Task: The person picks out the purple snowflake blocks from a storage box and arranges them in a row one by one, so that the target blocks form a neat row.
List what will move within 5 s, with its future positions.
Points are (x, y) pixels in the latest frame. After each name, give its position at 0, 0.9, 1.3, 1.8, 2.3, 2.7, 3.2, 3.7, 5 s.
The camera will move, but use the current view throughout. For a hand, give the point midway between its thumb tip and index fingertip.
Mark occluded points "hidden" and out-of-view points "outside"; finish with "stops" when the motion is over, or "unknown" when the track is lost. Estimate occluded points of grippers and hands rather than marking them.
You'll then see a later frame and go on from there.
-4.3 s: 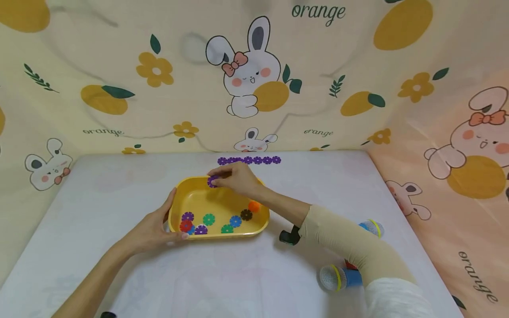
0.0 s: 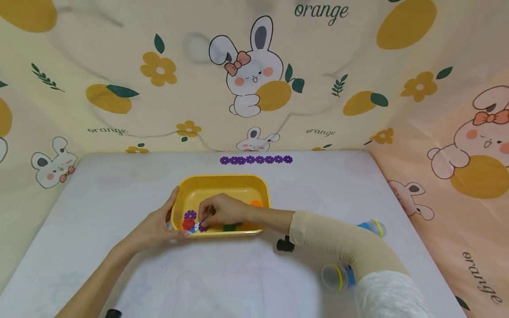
purple snowflake block: (203, 226) (243, 178) (269, 160) (296, 157) stops
purple snowflake block: (190, 216) (190, 216) (190, 216) (190, 216) (190, 216) (190, 216) (190, 216) (190, 216) (200, 206)
right hand: (206, 223) (246, 179) (273, 161) (300, 157) (303, 157) (300, 155) (271, 157) (223, 182) (202, 206)

